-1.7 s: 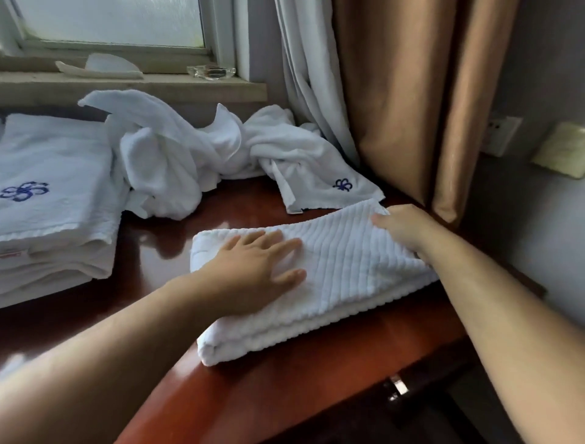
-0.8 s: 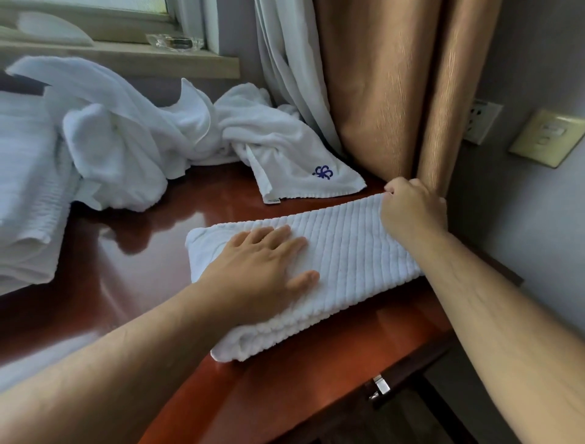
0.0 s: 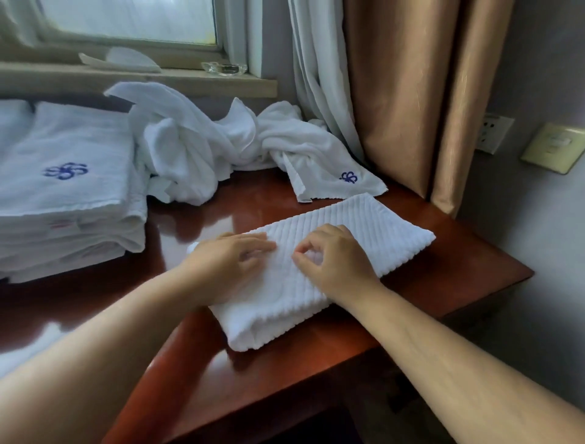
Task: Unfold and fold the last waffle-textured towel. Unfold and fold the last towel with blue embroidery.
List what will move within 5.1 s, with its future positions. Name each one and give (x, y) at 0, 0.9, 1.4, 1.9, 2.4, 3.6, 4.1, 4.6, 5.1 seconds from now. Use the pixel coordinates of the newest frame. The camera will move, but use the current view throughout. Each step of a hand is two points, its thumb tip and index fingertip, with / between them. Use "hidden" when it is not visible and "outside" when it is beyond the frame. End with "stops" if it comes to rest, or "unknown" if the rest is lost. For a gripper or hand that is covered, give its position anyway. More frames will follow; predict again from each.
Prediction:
white waffle-textured towel: (311, 265) outside hidden outside outside outside outside outside hidden
left hand: (266, 255)/(279, 240) outside/(108, 383) outside outside outside outside outside (64, 163)/(72, 149) (230, 200)/(227, 184)
right hand: (295, 254)/(298, 253) (160, 422)/(194, 381) unknown

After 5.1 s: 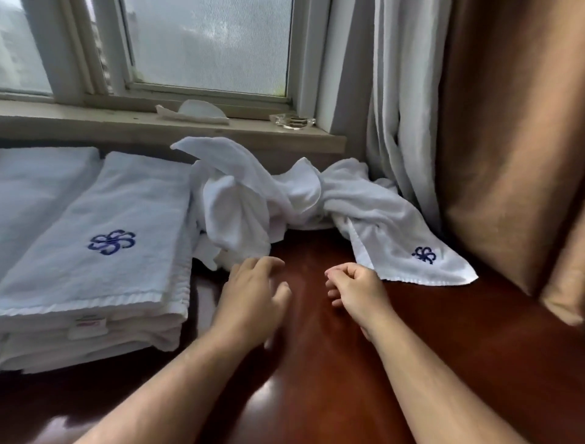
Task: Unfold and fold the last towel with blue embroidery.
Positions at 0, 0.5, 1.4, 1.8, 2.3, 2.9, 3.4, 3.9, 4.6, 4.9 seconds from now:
white towel with blue embroidery: (384, 224) (384, 224) (384, 224) (385, 226) (356, 249) (337, 332) (344, 350) (349, 349) (349, 379) (340, 372)
crumpled white towel with faint pink emblem: (245, 200) (243, 200) (258, 222) (264, 218) (252, 206) (255, 209) (250, 208) (256, 225) stops
crumpled white towel with red embroidery: hidden hidden hidden hidden (383, 232) (383, 232) (383, 232) (393, 228) (397, 230) (408, 226)
left hand: (284, 281)/(281, 258) (248, 256)/(223, 226) (311, 283)/(315, 253) (317, 272)/(309, 234) (285, 226)/(284, 216) (296, 221)/(297, 207) (295, 224)/(293, 230) (340, 249)/(325, 243) (297, 359)/(338, 359) (284, 314)/(304, 315)
right hand: (330, 273)/(326, 279) (322, 268)/(316, 270) (352, 255)/(350, 247) (363, 264)/(365, 262) (342, 259)/(362, 237) (335, 320)/(360, 318) (335, 306)/(321, 300) (383, 266)/(378, 250) (381, 231)/(346, 243) (375, 230)/(356, 254)

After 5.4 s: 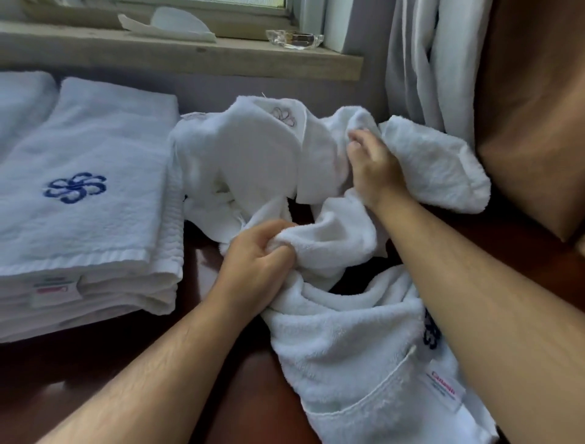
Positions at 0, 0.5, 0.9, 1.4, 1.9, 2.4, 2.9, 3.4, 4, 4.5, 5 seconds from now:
white towel with blue embroidery: (347, 320) (376, 374) (365, 396) outside (344, 368) (297, 327) (356, 303) (344, 338) (328, 347) (473, 386) outside
crumpled white towel with faint pink emblem: (265, 160) (265, 183) stops
left hand: (286, 254)/(311, 248) (289, 251)/(309, 240) (285, 233)/(288, 240) (460, 443)/(429, 412) (266, 323)/(316, 339) (361, 405)/(342, 406) (323, 315)/(292, 287) (311, 314)/(277, 328) (117, 292)/(137, 284) (144, 331)/(214, 291) unknown
right hand: (352, 144)/(344, 134) (426, 222)/(383, 255) (432, 237)/(400, 257) (520, 226)/(485, 226) (400, 335)/(397, 320) (452, 241)/(403, 250) outside/(584, 168) (406, 278)/(369, 325) (526, 227)/(470, 227) outside unknown

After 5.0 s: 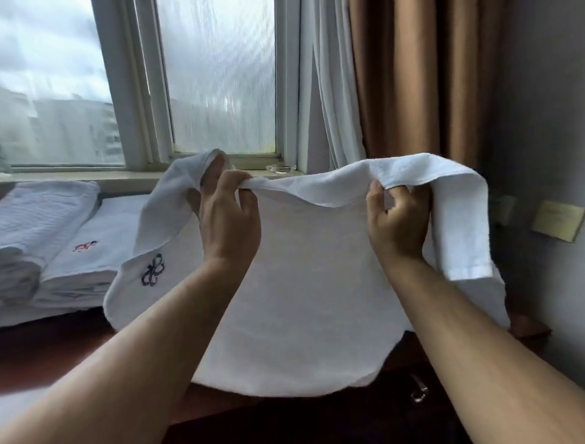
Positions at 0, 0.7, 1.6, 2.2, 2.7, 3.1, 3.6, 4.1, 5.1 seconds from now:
white towel with blue embroidery: (311, 275) (311, 328) (330, 312) (334, 299) (314, 319) (312, 325) (322, 334) (306, 310) (318, 323)
left hand: (244, 184)/(253, 177) (296, 299)/(292, 286) (207, 297)/(216, 311) (201, 264)/(219, 273) (208, 300)/(214, 296) (223, 323)/(234, 301) (273, 307)/(259, 286) (413, 318)/(410, 300) (409, 322)/(407, 305)
right hand: (380, 181)/(383, 182) (336, 289)/(350, 276) (247, 295)/(243, 293) (257, 294)/(257, 284) (257, 297)/(245, 278) (279, 283)/(290, 272) (304, 289)/(311, 279) (480, 302)/(510, 312) (485, 286)/(501, 271)

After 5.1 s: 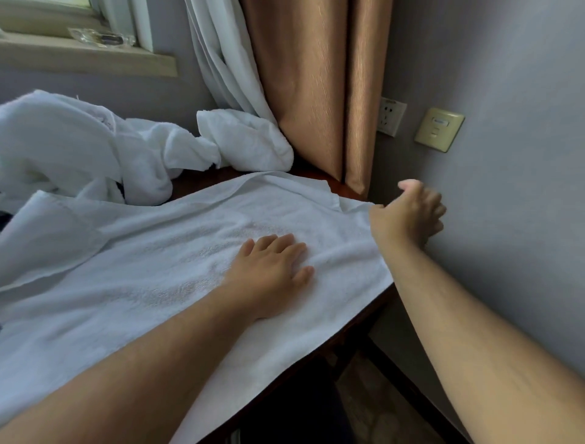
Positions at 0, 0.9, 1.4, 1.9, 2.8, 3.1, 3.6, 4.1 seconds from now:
white towel with blue embroidery: (197, 284) (231, 263) (223, 262) (236, 268) (242, 270) (236, 276) (237, 292) (238, 295)
left hand: (311, 264)/(306, 241) (188, 205)/(188, 181) (193, 187)/(194, 186) (211, 207)/(220, 207) (227, 222)/(228, 196) (223, 211)/(229, 195) (245, 242)/(241, 235) (252, 261)/(241, 258)
right hand: (382, 207)/(398, 189) (256, 160)/(264, 181) (262, 166)/(264, 173) (290, 149)/(285, 173) (320, 163)/(321, 169) (368, 189)/(366, 188) (356, 190)/(381, 180) (353, 194)/(360, 180)

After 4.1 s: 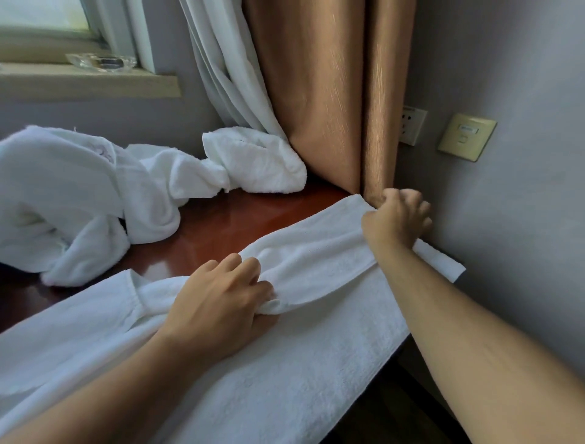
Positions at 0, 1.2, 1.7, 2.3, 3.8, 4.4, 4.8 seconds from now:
white towel with blue embroidery: (256, 339) (262, 309) (266, 306) (250, 328) (161, 423) (166, 401) (171, 400)
left hand: (272, 307)/(258, 300) (250, 226)/(242, 236) (251, 222)/(248, 241) (196, 247)/(191, 257) outside outside outside
right hand: (376, 214)/(383, 198) (345, 185)/(353, 197) (342, 173)/(344, 180) (261, 199)/(266, 207) outside outside outside

